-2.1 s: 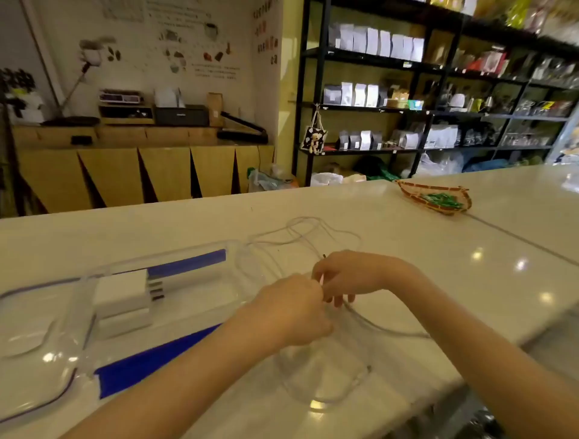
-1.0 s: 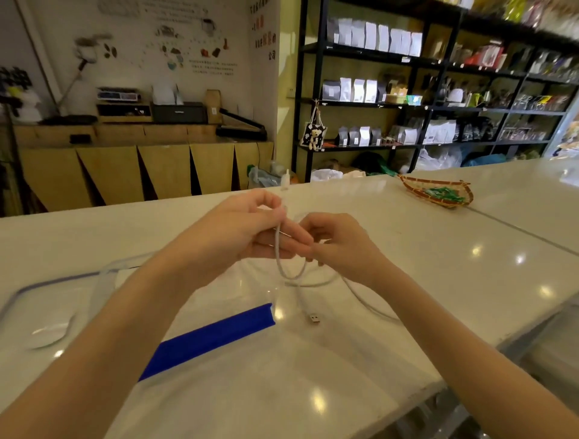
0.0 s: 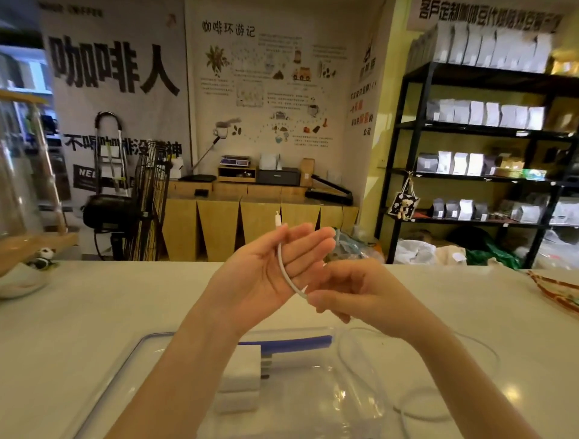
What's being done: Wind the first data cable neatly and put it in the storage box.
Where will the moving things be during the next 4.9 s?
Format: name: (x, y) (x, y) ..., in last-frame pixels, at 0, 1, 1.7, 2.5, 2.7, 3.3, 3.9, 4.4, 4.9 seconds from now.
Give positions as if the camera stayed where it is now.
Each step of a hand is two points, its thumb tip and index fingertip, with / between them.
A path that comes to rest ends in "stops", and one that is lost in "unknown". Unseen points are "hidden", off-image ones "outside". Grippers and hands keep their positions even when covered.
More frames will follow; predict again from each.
white USB data cable: (300, 292) (311, 283) (276, 269) (301, 265) (280, 261) (319, 304) (280, 261) (285, 255) (336, 312)
left hand: (286, 224)/(317, 228) (308, 254)/(334, 258) (282, 216)/(331, 231) (293, 232)/(323, 237) (268, 221)/(311, 223) (341, 268)/(367, 301) (263, 230)/(302, 232) (296, 219)/(348, 242) (347, 277)/(360, 307)
right hand: (304, 297)/(300, 295) (306, 267)/(301, 254) (304, 282)/(301, 286) (302, 282)/(283, 282) (286, 288)/(278, 300) (340, 266)/(360, 277) (291, 284)/(275, 250) (304, 294)/(306, 320) (337, 278)/(360, 292)

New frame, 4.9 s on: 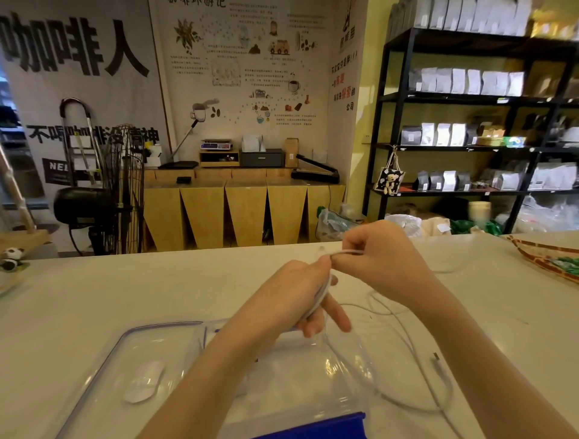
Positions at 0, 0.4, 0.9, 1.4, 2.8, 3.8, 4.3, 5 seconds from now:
white USB data cable: (321, 290) (272, 243) (250, 233) (324, 301) (305, 277) (322, 237) (320, 245) (313, 249)
left hand: (330, 254)/(346, 283) (257, 208)/(289, 211) (240, 184)/(294, 192) (340, 262)/(339, 294) (297, 224)/(295, 253) (279, 225)/(293, 219) (304, 282)/(311, 253) (307, 233)/(287, 216)
right hand: (320, 255)/(344, 268) (279, 259)/(265, 256) (278, 275)/(297, 313) (325, 262)/(335, 275) (302, 240)/(281, 255) (351, 214)/(330, 243) (344, 217)/(325, 242) (340, 228)/(321, 249)

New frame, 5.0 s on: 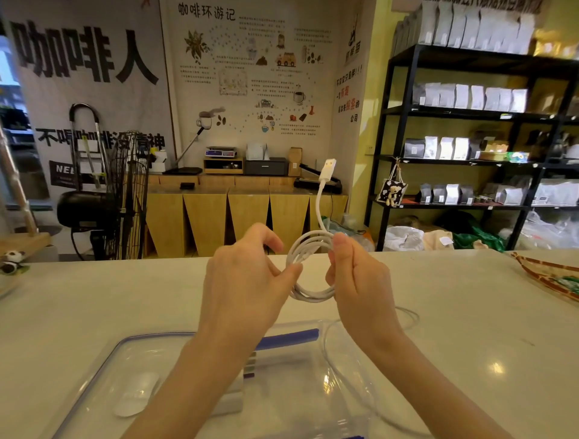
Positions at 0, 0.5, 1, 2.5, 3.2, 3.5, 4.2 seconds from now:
white USB data cable: (313, 264) (309, 262) (302, 258) (321, 276) (340, 276) (336, 275) (319, 269)
left hand: (308, 247)/(288, 230) (305, 245)/(316, 252) (290, 247)/(299, 252) (316, 264)/(319, 254) (336, 266)/(347, 247) (325, 261)/(334, 254) (312, 267)/(319, 269)
right hand: (341, 244)/(322, 264) (339, 236)/(318, 267) (364, 218)/(331, 220) (330, 259)/(316, 253) (322, 267)/(307, 252) (331, 242)/(315, 240) (432, 193)/(416, 187)

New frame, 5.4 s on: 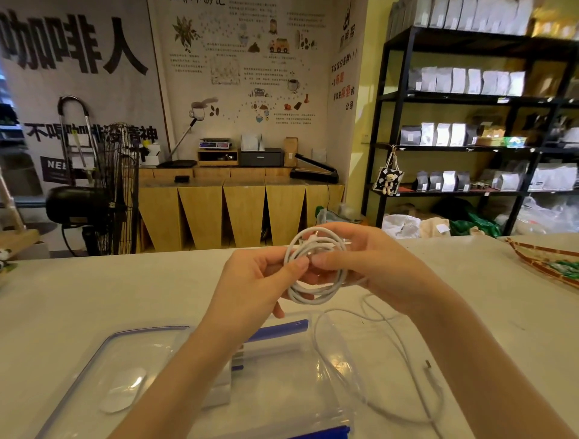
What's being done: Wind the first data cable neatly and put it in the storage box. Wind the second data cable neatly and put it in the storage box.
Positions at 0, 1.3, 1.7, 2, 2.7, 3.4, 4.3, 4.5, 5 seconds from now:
white USB data cable: (316, 265) (310, 268) (302, 274) (303, 272) (306, 360) (302, 369) (298, 369) stops
light grey USB data cable: (404, 351) (404, 351) (404, 351) (404, 351) (404, 351) (404, 351) (432, 403) (445, 418) (344, 333)
left hand: (311, 256)/(321, 250) (307, 262)/(315, 262) (296, 258)/(303, 268) (295, 257)/(302, 263) (285, 363)/(278, 381) (289, 369)/(275, 390) (423, 388)/(423, 379) (438, 332)/(449, 335) (291, 213)/(317, 197)
right hand: (309, 256)/(299, 239) (310, 255)/(297, 222) (289, 305)/(283, 231) (283, 314)/(284, 227) (303, 398)/(284, 336) (328, 348)/(312, 321) (437, 388)/(425, 387) (437, 322)/(421, 317) (328, 225)/(301, 219)

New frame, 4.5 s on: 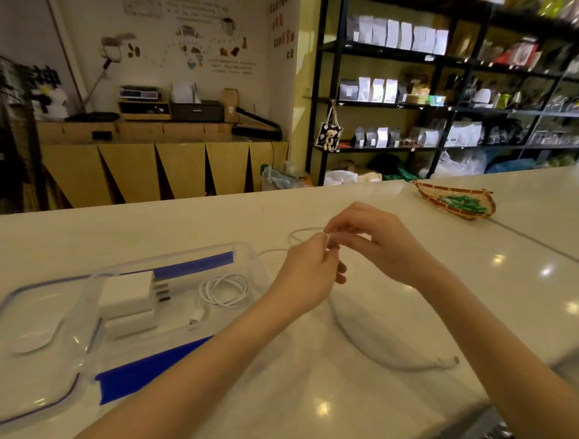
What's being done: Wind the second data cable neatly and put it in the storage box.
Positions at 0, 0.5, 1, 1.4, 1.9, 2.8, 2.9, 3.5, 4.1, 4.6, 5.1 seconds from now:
light grey USB data cable: (331, 299) (238, 234) (199, 202) (215, 186) (181, 197) (149, 196) (141, 183) (213, 194) (141, 173) (145, 168) (171, 201)
left hand: (334, 241)/(344, 243) (191, 134)/(214, 116) (161, 134)/(194, 126) (156, 140)/(200, 131) (168, 108)/(229, 142) (124, 125)/(177, 129) (121, 119)/(169, 124) (225, 162)/(248, 219) (128, 129)/(169, 125) (106, 105)/(125, 93) (129, 113)/(155, 117)
right hand: (334, 233)/(323, 231) (225, 143)/(205, 143) (196, 200)/(197, 225) (210, 182)/(227, 213) (217, 206)/(249, 219) (171, 219)/(178, 240) (179, 212)/(195, 233) (218, 177)/(221, 187) (164, 221)/(128, 171) (249, 179)/(238, 175) (259, 204)/(255, 207)

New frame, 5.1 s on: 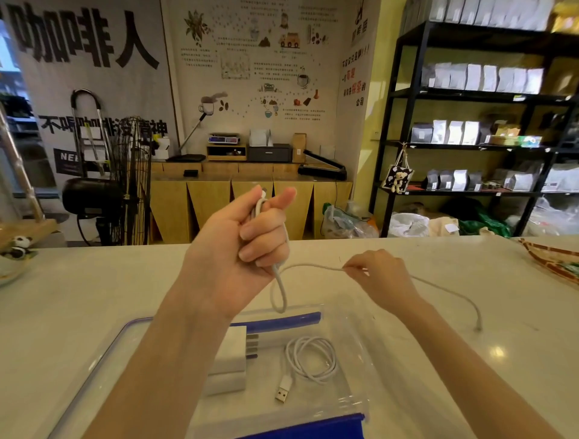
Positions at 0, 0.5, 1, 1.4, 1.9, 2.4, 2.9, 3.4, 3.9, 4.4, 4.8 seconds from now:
light grey USB data cable: (280, 267) (283, 275) (279, 264) (319, 284) (277, 254) (310, 282) (332, 243) (295, 254) (283, 237) (341, 284) (310, 269)
left hand: (261, 187)/(292, 198) (243, 193)/(279, 193) (274, 184)/(318, 194) (350, 241)/(372, 284) (269, 208)/(312, 223) (340, 234)/(363, 270) (331, 232)/(355, 255) (285, 212)/(330, 232) (262, 189)/(319, 193) (370, 237)/(415, 292) (315, 231)/(350, 259)
right hand: (348, 263)/(342, 265) (293, 259)/(265, 295) (293, 290)/(320, 319) (336, 246)/(351, 262) (272, 297)/(270, 291) (346, 258)/(369, 269) (367, 200)/(359, 231) (303, 259)/(290, 275) (302, 281)/(301, 306) (367, 248)/(387, 279) (349, 239)/(351, 271)

